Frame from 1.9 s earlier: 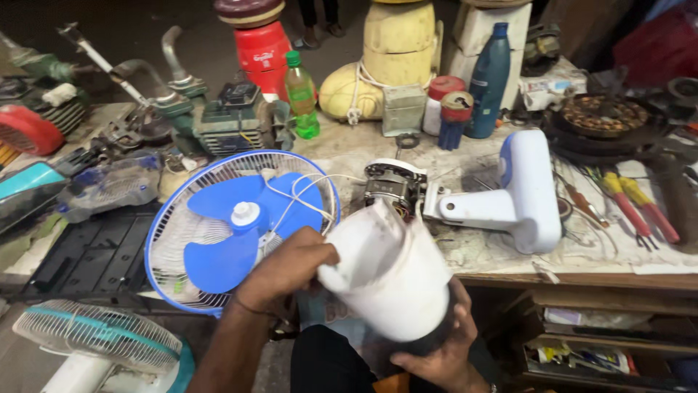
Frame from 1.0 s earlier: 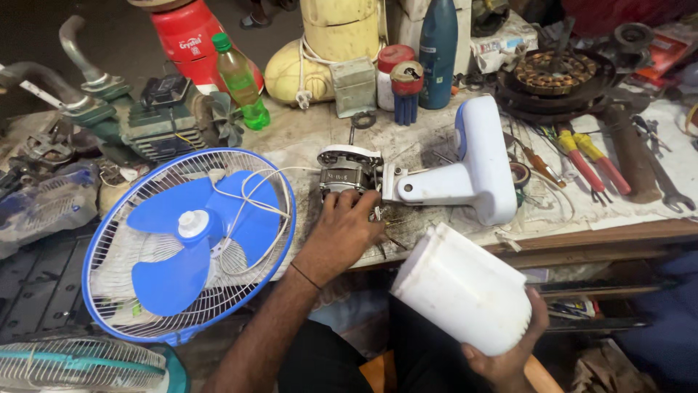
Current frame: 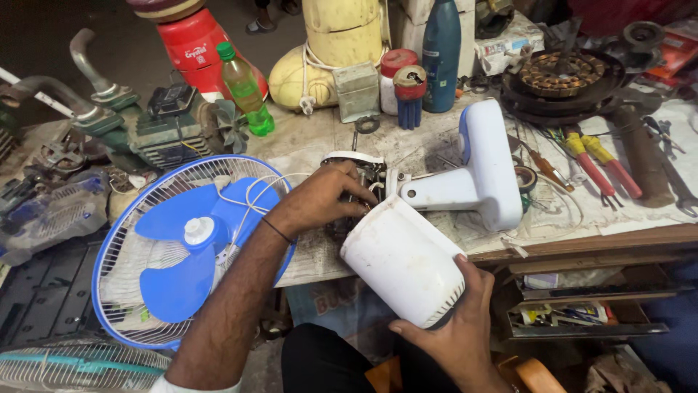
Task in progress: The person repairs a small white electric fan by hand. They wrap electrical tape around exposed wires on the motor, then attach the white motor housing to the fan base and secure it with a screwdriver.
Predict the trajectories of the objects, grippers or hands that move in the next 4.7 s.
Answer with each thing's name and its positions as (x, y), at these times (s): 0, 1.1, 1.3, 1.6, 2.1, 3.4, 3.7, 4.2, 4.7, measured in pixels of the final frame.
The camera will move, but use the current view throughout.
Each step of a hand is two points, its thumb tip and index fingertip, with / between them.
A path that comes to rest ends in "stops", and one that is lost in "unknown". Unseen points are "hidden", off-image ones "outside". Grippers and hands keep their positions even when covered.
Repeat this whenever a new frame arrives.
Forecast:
white plastic motor housing: (404, 262) (426, 245) (443, 234) (463, 247) (463, 254) (429, 259) (418, 250) (420, 246) (422, 243)
white and blue fan base with motor: (453, 184) (459, 153) (461, 143) (467, 144) (471, 145) (436, 105) (415, 101) (410, 98) (403, 97)
left hand: (363, 217)/(374, 203) (361, 151)/(338, 158) (377, 165)/(356, 175) (410, 206)/(388, 218) (396, 207)/(393, 206) (359, 253)/(364, 202) (354, 251)/(361, 201) (363, 254)/(358, 206) (364, 255)/(356, 208)
right hand: (392, 326)/(464, 255) (419, 305)/(486, 246) (450, 284)/(504, 222) (472, 299)/(521, 229) (472, 309)/(526, 244) (432, 321)/(470, 254) (430, 302)/(443, 205) (405, 274)/(410, 189) (398, 266)/(416, 199)

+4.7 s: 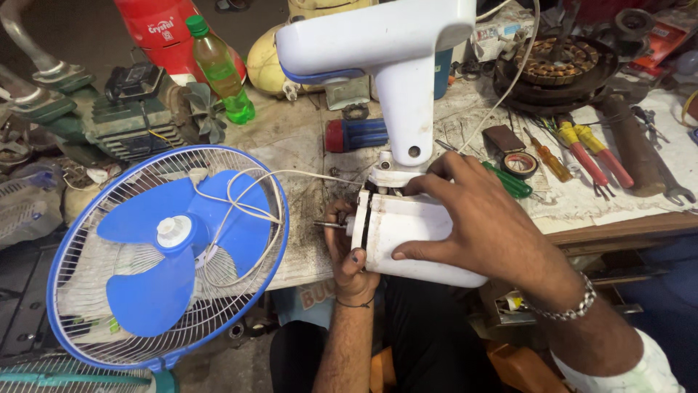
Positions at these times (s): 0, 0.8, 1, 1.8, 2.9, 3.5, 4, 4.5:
white plastic motor housing: (420, 238) (423, 238) (423, 234) (428, 234) (418, 230) (422, 231) (425, 232) (426, 198)
white and blue fan base with motor: (401, 82) (395, 79) (388, 78) (392, 77) (380, 78) (375, 80) (388, 80) (373, 92)
left hand: (359, 252)/(348, 202) (356, 250)/(345, 203) (355, 249)/(346, 203) (360, 252)/(344, 205) (351, 250)/(341, 201) (353, 252)/(339, 204) (366, 253)/(346, 197) (372, 237)/(356, 186)
right hand: (397, 263)/(412, 191) (393, 245)/(410, 189) (395, 244)/(411, 189) (405, 242)/(409, 193) (439, 256)/(450, 184) (440, 254)/(450, 186) (451, 254)/(452, 186) (453, 212)/(462, 140)

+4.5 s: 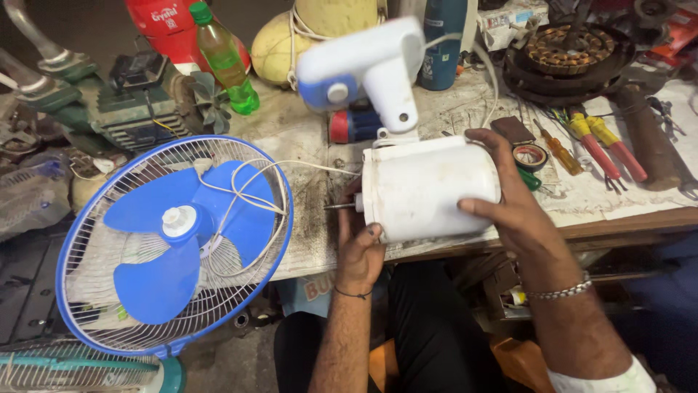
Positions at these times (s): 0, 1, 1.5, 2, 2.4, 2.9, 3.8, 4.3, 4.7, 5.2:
white plastic motor housing: (432, 190) (440, 178) (488, 187) (543, 170) (478, 84) (400, 63) (406, 65) (404, 64) (404, 62) (398, 68)
white and blue fan base with motor: (380, 81) (391, 77) (412, 22) (345, 85) (380, 182) (389, 182) stops
left hand: (377, 228)/(361, 177) (367, 213)/(369, 168) (437, 268)/(379, 142) (472, 246)/(431, 107) (417, 138)/(387, 81) (318, 107)/(337, 59) (357, 144)/(342, 124) (345, 149)/(318, 118) (346, 152)/(318, 119) (348, 148)/(327, 121)
right hand: (460, 204)/(470, 132) (455, 211)/(482, 131) (524, 226)/(533, 145) (666, 194)/(557, 114) (545, 118)/(509, 49) (465, 56)/outside (434, 112)/outside (421, 117)/outside (416, 133)/outside (413, 138)/outside

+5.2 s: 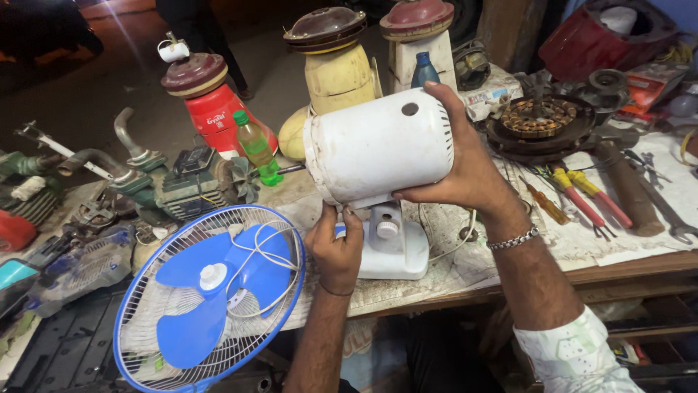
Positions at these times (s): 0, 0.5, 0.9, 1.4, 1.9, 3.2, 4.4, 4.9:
white plastic motor housing: (382, 146) (380, 146) (379, 150) (375, 127) (374, 127) (374, 139) (374, 153) (370, 157)
white and blue fan base with motor: (385, 239) (384, 239) (384, 241) (377, 233) (378, 233) (379, 238) (404, 250) (373, 247)
left hand: (349, 210)/(331, 189) (344, 210)/(329, 190) (344, 214)/(325, 195) (347, 193)/(316, 142) (345, 191)/(315, 114) (391, 178)/(301, 115) (431, 191)/(327, 126) (371, 195)/(265, 115)
right hand: (399, 199)/(428, 84) (395, 201)/(428, 82) (403, 198)/(427, 119) (404, 175)/(407, 88) (403, 173)/(410, 87) (443, 166)/(429, 96) outside (471, 130)/(424, 90)

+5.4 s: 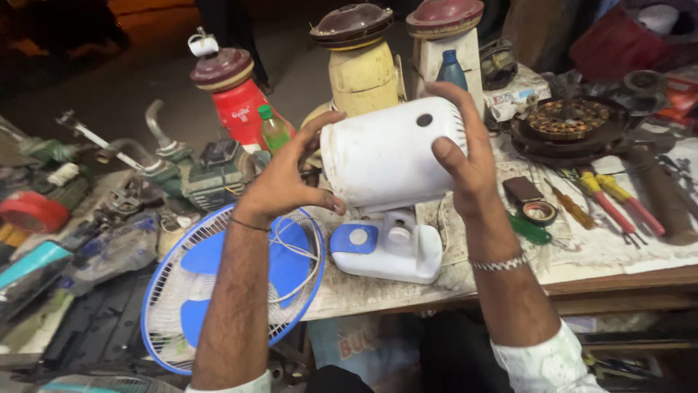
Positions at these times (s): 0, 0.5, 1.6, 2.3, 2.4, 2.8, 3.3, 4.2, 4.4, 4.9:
white plastic motor housing: (393, 154) (393, 114) (391, 126) stops
white and blue fan base with motor: (392, 243) (411, 234) (399, 245) (401, 247) stops
left hand: (344, 214)/(347, 115) (408, 172)/(338, 106) (379, 176)/(364, 82) (393, 161)/(369, 79) (394, 159)/(367, 79) (389, 161)/(371, 82) (367, 195)/(353, 95) (393, 219)/(341, 114) (398, 216)/(342, 118) (400, 215)/(347, 126)
right hand: (438, 145)/(432, 85) (397, 49)/(415, 49) (420, 157)/(379, 82) (420, 182)/(394, 81) (421, 182)/(390, 88) (420, 182)/(402, 87) (419, 195)/(424, 87) (416, 220)/(440, 92) (412, 214)/(439, 94) (408, 207)/(440, 106)

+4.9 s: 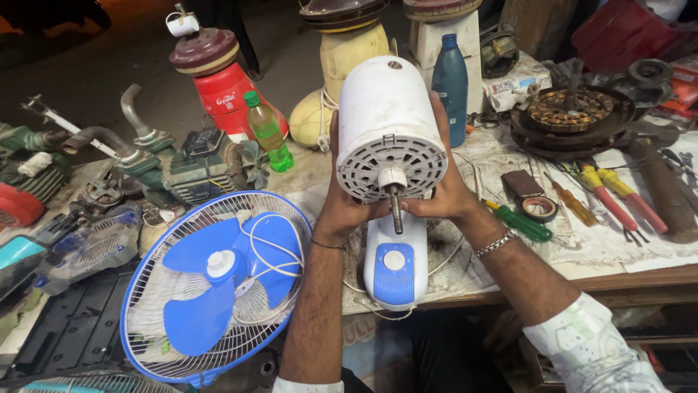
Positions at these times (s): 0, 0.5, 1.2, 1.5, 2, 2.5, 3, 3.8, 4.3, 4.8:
white and blue fan base with motor: (396, 249) (396, 249) (396, 249) (396, 248) (395, 247) (398, 248) (421, 225) stops
left hand: (396, 212)/(340, 116) (393, 210)/(341, 117) (376, 208)/(347, 135) (374, 206)/(347, 130) (371, 211)/(360, 149) (381, 204)/(371, 132) (423, 190)/(358, 131) (411, 187)/(355, 135) (419, 180)/(358, 129) (419, 183)/(357, 128)
right hand: (403, 203)/(439, 95) (407, 205)/(437, 90) (410, 204)/(433, 92) (415, 203)/(436, 92) (406, 203)/(439, 100) (381, 204)/(436, 106) (431, 176)/(434, 117) (417, 180)/(436, 108) stops

